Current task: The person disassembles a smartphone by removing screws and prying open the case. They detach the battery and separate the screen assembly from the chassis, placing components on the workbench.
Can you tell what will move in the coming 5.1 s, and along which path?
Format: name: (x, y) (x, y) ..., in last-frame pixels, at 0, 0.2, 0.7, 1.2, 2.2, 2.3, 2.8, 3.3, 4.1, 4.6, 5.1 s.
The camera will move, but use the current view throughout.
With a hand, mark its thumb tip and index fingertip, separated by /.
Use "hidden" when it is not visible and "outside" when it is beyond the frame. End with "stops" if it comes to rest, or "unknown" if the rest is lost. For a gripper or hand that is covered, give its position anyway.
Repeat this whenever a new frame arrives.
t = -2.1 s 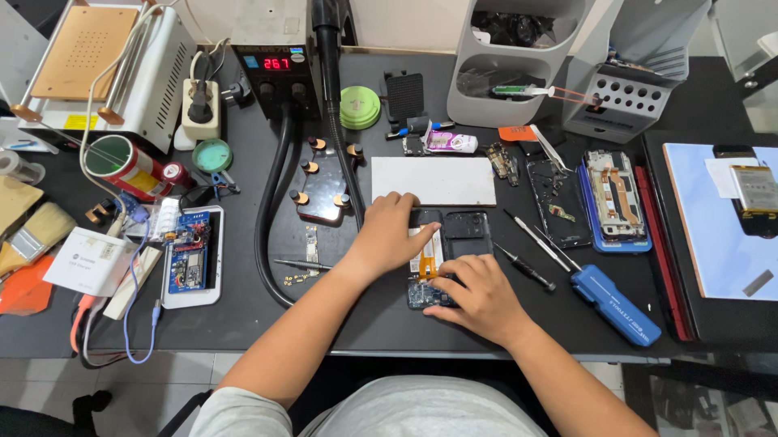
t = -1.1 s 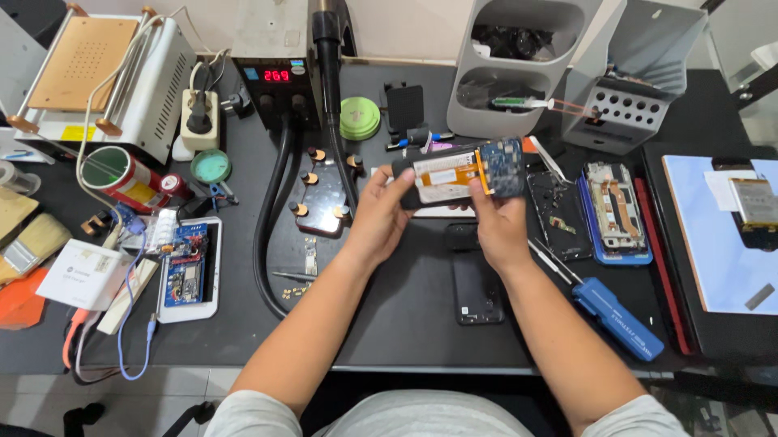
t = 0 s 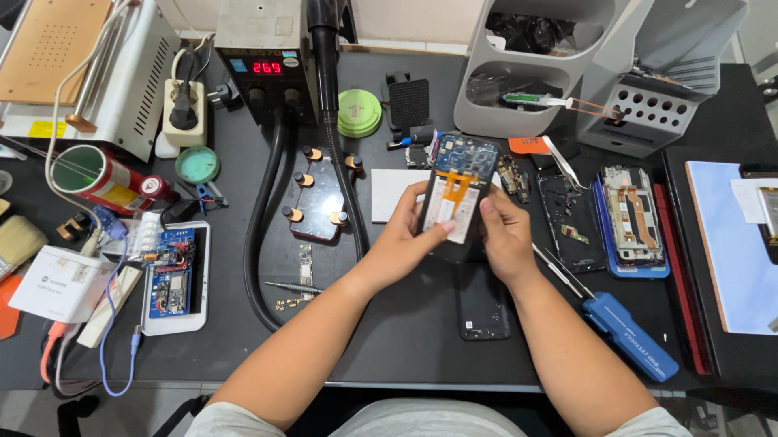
opened smartphone with exposed battery and orange flex cable: (456, 197) (440, 179) (434, 190) (434, 185) (430, 171) (442, 157) (453, 164) (453, 162) (443, 155) stops
left hand: (455, 229)/(443, 184) (437, 226)/(443, 193) (399, 197)/(468, 197) (388, 176)/(462, 192) (397, 172)/(458, 178) (429, 194)/(443, 162) (427, 177)/(422, 147) (427, 175)/(428, 146) (421, 171)/(417, 145) (425, 173)/(418, 145) (443, 192)/(420, 152)
right hand: (487, 203)/(463, 199) (474, 222)/(448, 200) (469, 232)/(455, 204) (456, 229)/(449, 200) (454, 222)/(448, 185) (452, 221)/(451, 178) (472, 186)/(466, 157) (476, 184)/(469, 157) (470, 187)/(466, 154) (470, 182)/(469, 147) (476, 173)/(472, 145)

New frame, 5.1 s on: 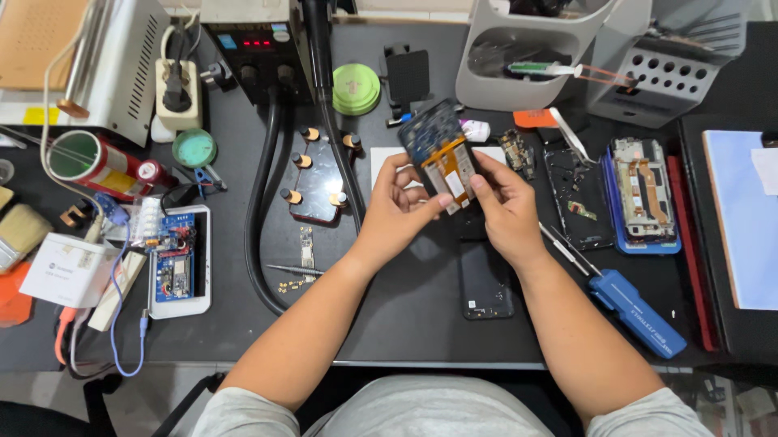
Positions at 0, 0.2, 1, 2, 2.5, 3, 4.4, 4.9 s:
opened smartphone with exposed battery and orange flex cable: (445, 164) (444, 193) (407, 268) (404, 260) (420, 284) (420, 276) (431, 254) (430, 252)
black phone back cover: (485, 273) (485, 273) (486, 280) (466, 196) (455, 183) hidden (458, 179) (458, 179)
small black motherboard cover plate: hidden hidden (408, 215) (408, 215) (408, 215) (401, 194) (437, 176) (437, 176)
black precision screwdriver: hidden hidden (572, 308) (572, 308) hidden hidden (541, 205) (528, 187)
left hand: (443, 198)/(423, 162) (457, 208)/(395, 136) (409, 295)/(420, 244) (406, 288)/(416, 234) (426, 317)/(437, 257) (429, 312)/(436, 248) (445, 287)/(443, 228) (444, 285)/(442, 226)
right hand: (472, 179)/(469, 153) (473, 192)/(461, 171) (458, 318)/(495, 268) (489, 234)/(478, 191) (453, 232)/(438, 197) (419, 215)/(397, 188) (532, 209)/(556, 191) (528, 195)/(546, 192)

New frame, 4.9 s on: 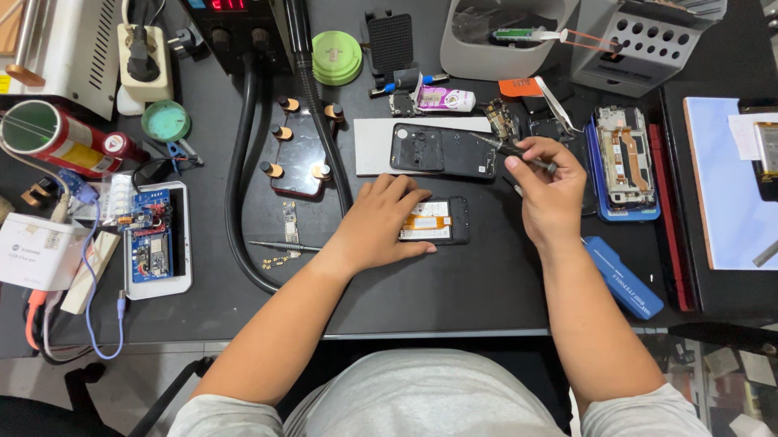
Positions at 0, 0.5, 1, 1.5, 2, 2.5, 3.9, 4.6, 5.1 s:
black precision screwdriver: (511, 151) (500, 202) (501, 204) (480, 212) hidden hidden (495, 199) (464, 194) (509, 168)
left hand: (430, 252)/(427, 195) (430, 251)/(428, 193) (430, 249)/(428, 191) (430, 250)/(427, 191) (428, 250)/(426, 191) (427, 248)/(425, 189) (426, 247)/(424, 187) (428, 205)/(426, 193) (447, 157)/(437, 151)
right hand: (511, 162)/(528, 158) (490, 210)/(499, 200) (489, 213)/(499, 203) (470, 221)/(483, 210) (472, 217)/(473, 198) (468, 217)/(466, 188) (484, 210)/(483, 197) (466, 198)/(465, 189) (503, 166)/(505, 161)

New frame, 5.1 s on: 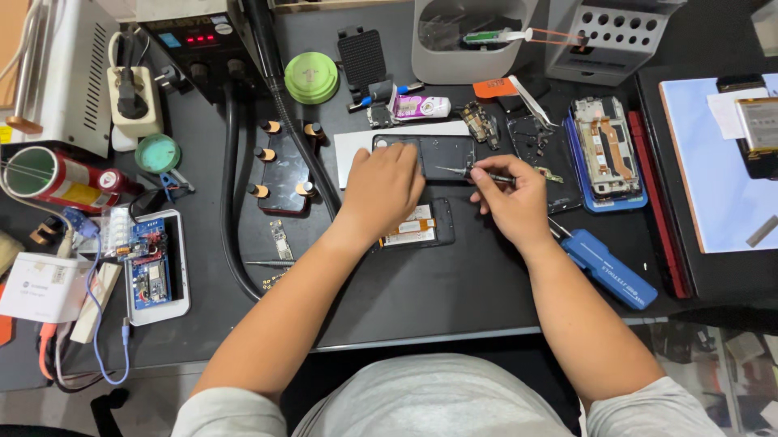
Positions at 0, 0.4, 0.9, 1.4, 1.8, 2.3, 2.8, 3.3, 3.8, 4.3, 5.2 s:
opened smartphone with exposed battery and orange flex cable: (402, 226) (402, 226) (402, 226) (402, 226) (398, 229) (405, 230) (396, 179) (391, 188) (390, 182) (378, 145) (368, 147)
black precision screwdriver: (481, 175) (489, 171) (469, 198) hidden hidden hidden (453, 207) (453, 207) (453, 207) (453, 207) hidden
curved metal tweezers: (530, 101) (530, 101) (530, 101) (530, 101) (530, 101) (530, 101) (530, 101) (522, 99) (531, 90) (490, 141) (467, 160)
left hand: (418, 171)/(408, 166) (424, 170)/(419, 145) (335, 235)/(346, 215) (324, 242)/(334, 214) (332, 239)/(337, 217) (362, 206)/(326, 174) (407, 198)/(384, 168) (394, 202)/(382, 169) (389, 197)/(374, 163) (376, 155)/(362, 120) (370, 155)/(354, 123)
right hand: (475, 174)/(477, 169) (475, 176)/(483, 167) (463, 202)/(466, 186) (435, 243)/(427, 197) (427, 252)/(400, 195) (429, 263)/(419, 203) (404, 225)/(417, 175) (507, 106)/(528, 91) (507, 114)/(520, 110) (465, 144)/(481, 123) (426, 163)/(433, 154)

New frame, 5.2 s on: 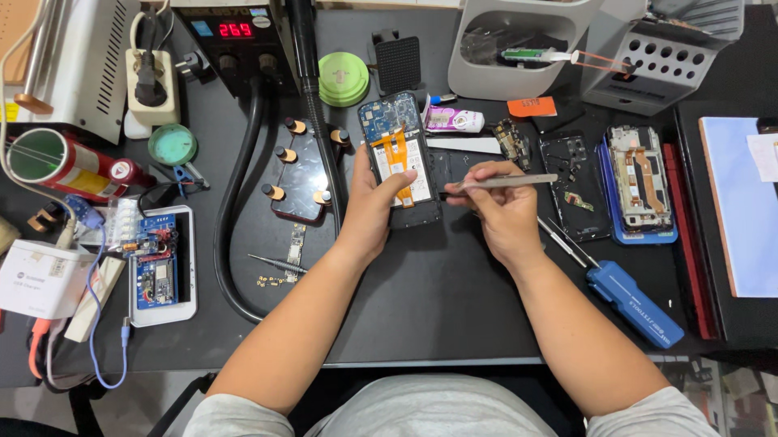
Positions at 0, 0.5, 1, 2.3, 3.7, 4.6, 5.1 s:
curved metal tweezers: (503, 182) (492, 204) (488, 215) (487, 194) (493, 200) (489, 196) (474, 206)
left hand: (411, 173)/(394, 136) (414, 169)/(384, 131) (412, 168)/(380, 133) (418, 170)/(385, 143) (432, 182)/(384, 150) (431, 179)/(393, 152) (404, 167)/(385, 145)
right hand: (468, 185)/(477, 177) (459, 201)/(466, 194) (453, 203)/(459, 203) (460, 197)/(466, 191) (459, 202)/(466, 198) (458, 201)/(465, 196) (470, 211)/(466, 186)

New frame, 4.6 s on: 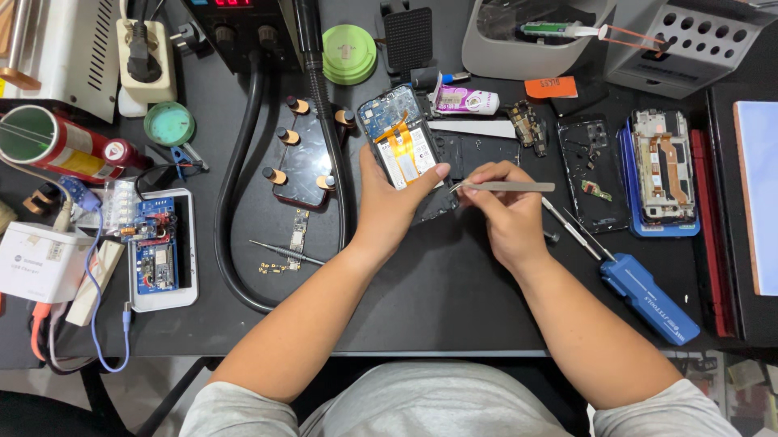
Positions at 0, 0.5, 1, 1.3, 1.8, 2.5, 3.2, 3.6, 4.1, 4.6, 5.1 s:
opened smartphone with exposed battery and orange flex cable: (405, 153) (402, 144) (395, 145) (397, 143) (388, 141) (378, 140) (402, 151) stops
curved metal tweezers: (503, 187) (488, 197) (479, 222) (474, 230) (468, 250) (492, 212) (479, 210) (469, 218) (538, 165) (550, 157) (564, 150)
small black speaker cover: (436, 206) (433, 209) (433, 213) (433, 215) (433, 219) hidden hidden hidden (505, 167) (510, 159) (517, 161)
left hand: (441, 167)/(401, 137) (413, 153)/(393, 130) (392, 148)/(380, 122) (403, 152)/(381, 119) (387, 145)/(374, 120) (370, 143)/(365, 121) (384, 138)/(395, 120) stops
right hand: (470, 190)/(478, 185) (483, 202)/(479, 176) (447, 215)/(462, 192) (446, 209)/(453, 191) (447, 224)/(448, 219) (467, 188)/(470, 173) (458, 192)/(458, 183) (454, 198)/(453, 186) (505, 151)/(515, 151) (518, 145)/(523, 131) (533, 137)/(541, 131)

